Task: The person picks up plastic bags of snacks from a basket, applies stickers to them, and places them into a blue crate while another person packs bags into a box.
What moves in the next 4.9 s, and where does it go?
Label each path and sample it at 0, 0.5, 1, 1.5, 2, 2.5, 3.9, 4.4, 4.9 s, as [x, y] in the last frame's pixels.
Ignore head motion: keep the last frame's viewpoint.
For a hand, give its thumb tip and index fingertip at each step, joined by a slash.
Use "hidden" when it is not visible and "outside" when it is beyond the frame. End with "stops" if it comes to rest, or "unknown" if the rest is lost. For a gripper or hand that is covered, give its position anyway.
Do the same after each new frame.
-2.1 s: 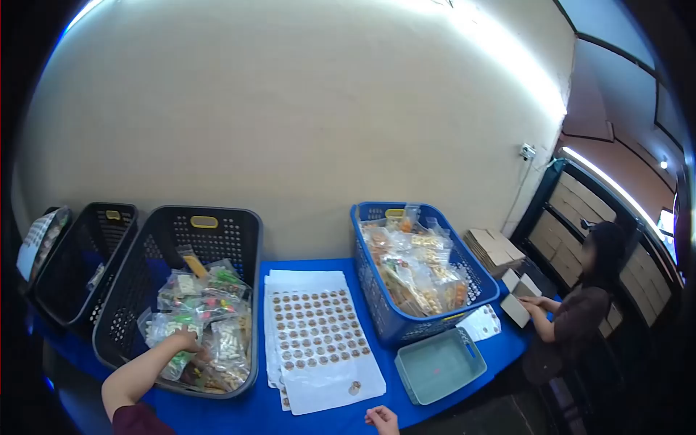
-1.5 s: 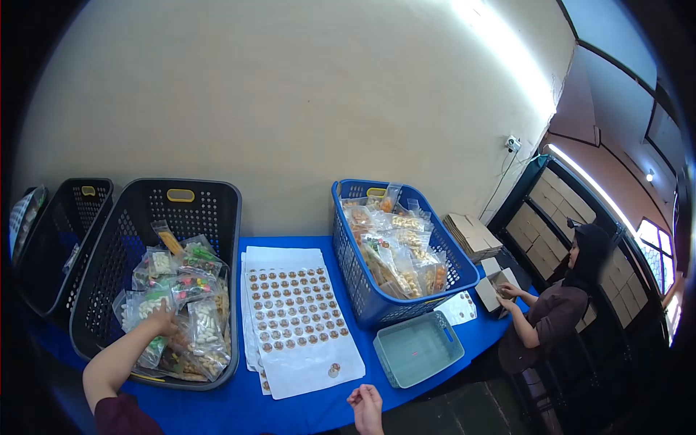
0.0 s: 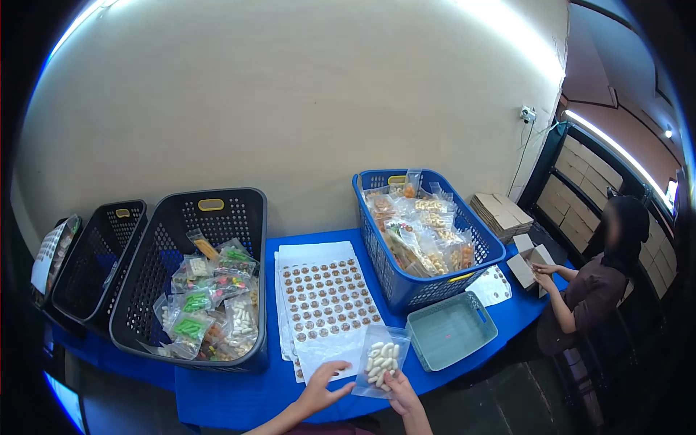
clear bag of white snacks: [382, 362] [318, 373] [278, 395] [278, 395] [282, 388] [297, 385] [325, 374] [329, 371] [348, 360]
round brown sticker: [301, 337] [301, 337] [301, 337] [298, 337] [302, 346] [318, 346] [327, 373] [332, 369] [351, 355]
left hand: [355, 388]/[353, 369] [320, 382]/[312, 378] [279, 393]/[279, 387] [281, 394]/[278, 389] [286, 388]/[283, 382] [291, 382]/[296, 380] [327, 380]/[327, 369] [329, 376]/[330, 366] [345, 361]/[346, 353]
right hand: [386, 373]/[379, 367] [338, 388]/[342, 387] [302, 357]/[308, 339] [298, 360]/[304, 338] [307, 359]/[303, 347] [326, 347]/[324, 346] [337, 375]/[343, 365] [340, 369]/[348, 360] [361, 351]/[364, 340]

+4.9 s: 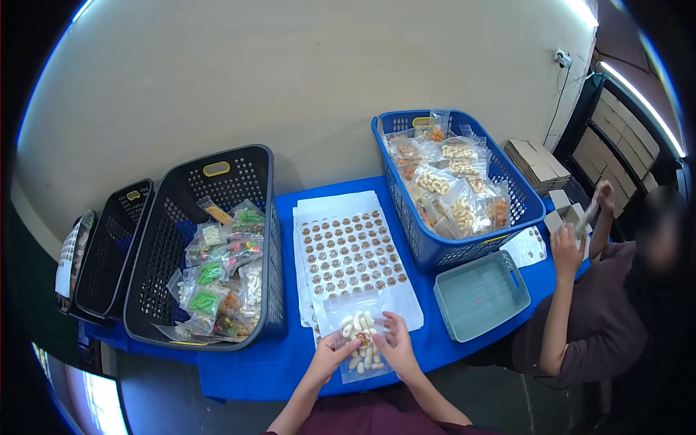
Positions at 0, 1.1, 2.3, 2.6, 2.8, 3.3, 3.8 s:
clear bag of white snacks: [361, 340] [472, 303] [475, 309] [456, 318] [426, 327] [409, 371] [393, 401]
round brown sticker: [362, 339] [473, 306] [474, 313] [458, 329] [446, 341] [410, 370] [396, 401]
left hand: [358, 342]/[360, 332] [473, 302]/[470, 300] [477, 310]/[470, 298] [457, 319]/[448, 308] [424, 329]/[417, 317] [409, 373]/[402, 357] [391, 408]/[391, 390]
right hand: [376, 332]/[381, 317] [481, 299]/[473, 293] [478, 315]/[476, 302] [464, 325]/[467, 316] [433, 334]/[439, 320] [416, 375]/[411, 360] [401, 403]/[398, 394]

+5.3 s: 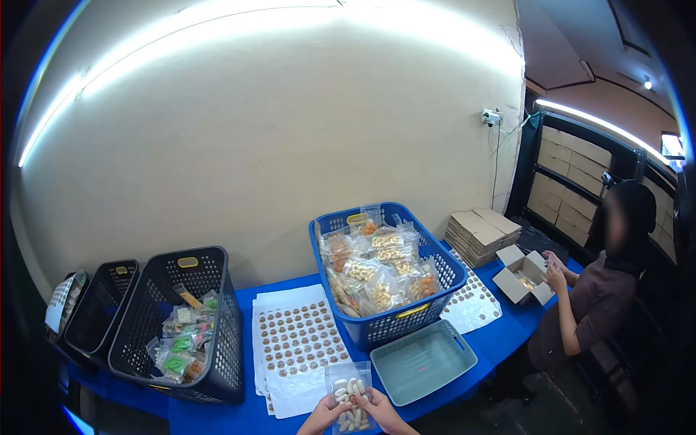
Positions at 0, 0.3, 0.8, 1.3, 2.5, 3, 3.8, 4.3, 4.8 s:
clear bag of white snacks: [350, 399] [366, 392] [383, 389] [380, 394] [371, 399] [379, 407] [312, 373] [373, 394] [379, 386]
round brown sticker: hidden hidden [400, 383] hidden [392, 397] hidden hidden hidden hidden
left hand: [348, 403]/[349, 395] [368, 384]/[372, 381] [390, 391]/[390, 388] [401, 386]/[393, 381] [378, 380]/[384, 379] [399, 382]/[400, 383] [323, 345]/[330, 351] [394, 369]/[397, 363] [401, 360]/[399, 364]
right hand: [356, 400]/[354, 394] [376, 392]/[377, 382] [403, 383]/[402, 374] [404, 384]/[403, 381] [389, 403]/[390, 389] [422, 382]/[421, 374] [418, 369]/[418, 369] [421, 371]/[423, 367] [423, 388]/[423, 385]

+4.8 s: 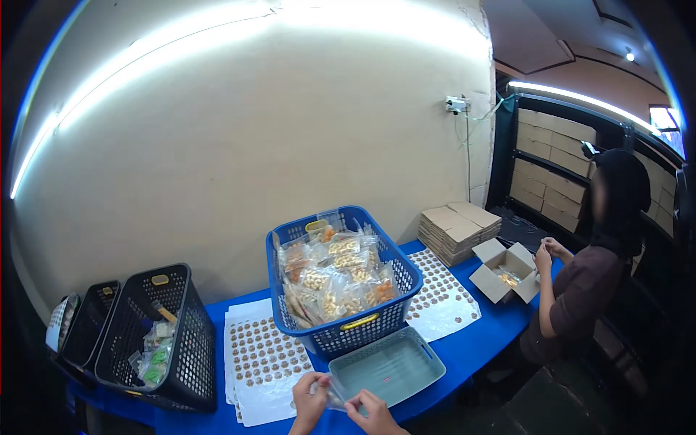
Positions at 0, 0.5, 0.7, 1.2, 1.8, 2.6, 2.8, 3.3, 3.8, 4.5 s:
clear bag of white snacks: [335, 398] [323, 410] [326, 400] [354, 385] [265, 307] [315, 279] stops
left hand: [326, 377]/[326, 381] [291, 374]/[300, 377] [289, 373]/[296, 363] [362, 396]/[361, 386] [278, 311]/[268, 299] [149, 371]/[137, 360] [121, 374]/[113, 364] [120, 339]/[121, 334] [177, 376]/[174, 368] [171, 383]/[173, 380]
right hand: [348, 409]/[350, 406] [346, 411]/[336, 410] [351, 406]/[341, 406] [383, 394]/[381, 391] [439, 383]/[437, 396] [326, 387]/[327, 396] [285, 391]/[283, 399] [243, 388]/[242, 394] [251, 395]/[251, 400] [250, 417]/[255, 415]

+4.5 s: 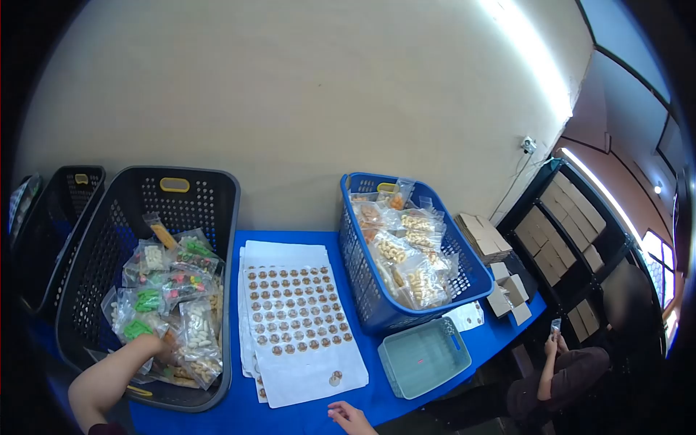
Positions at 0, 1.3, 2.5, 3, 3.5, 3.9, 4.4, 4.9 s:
clear bag of green snacks: [138, 330] [344, 384] hidden hidden outside outside outside outside
left hand: [173, 352]/[173, 344] [346, 420]/[354, 411] unknown
right hand: [331, 412]/[332, 406] [352, 408]/[336, 401] [277, 366]/[284, 349] stops

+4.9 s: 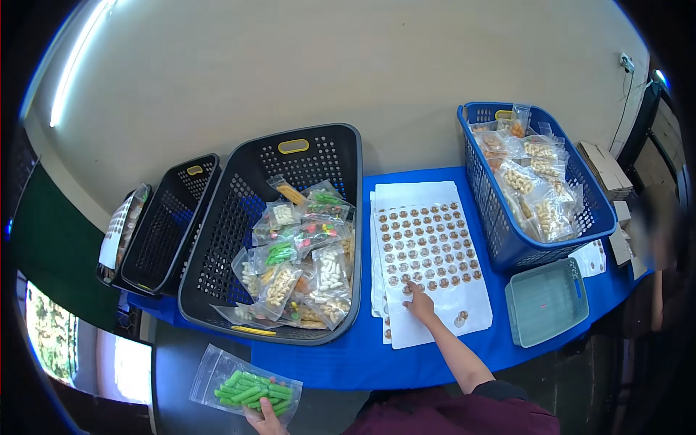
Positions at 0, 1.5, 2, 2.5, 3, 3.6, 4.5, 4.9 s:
clear bag of green snacks: [249, 389] [234, 392] [228, 392] [236, 384] [345, 344] [492, 304] [526, 293] [541, 294]
round brown sticker: [408, 290] [408, 290] [407, 291] [412, 291] [464, 296] [523, 312] [533, 301] [545, 300]
left hand: [261, 399]/[248, 385] [246, 402]/[231, 388] [240, 399]/[227, 387] [251, 393]/[239, 378] [360, 361]/[353, 346] [486, 307]/[487, 309] [524, 298]/[521, 297] [540, 299]/[536, 297]
right hand: [405, 305]/[410, 286] [408, 297]/[404, 283] [407, 300]/[404, 286] [417, 292]/[418, 291] [468, 298]/[473, 295] [530, 308]/[530, 304] [538, 296]/[546, 276] [552, 294]/[559, 275]

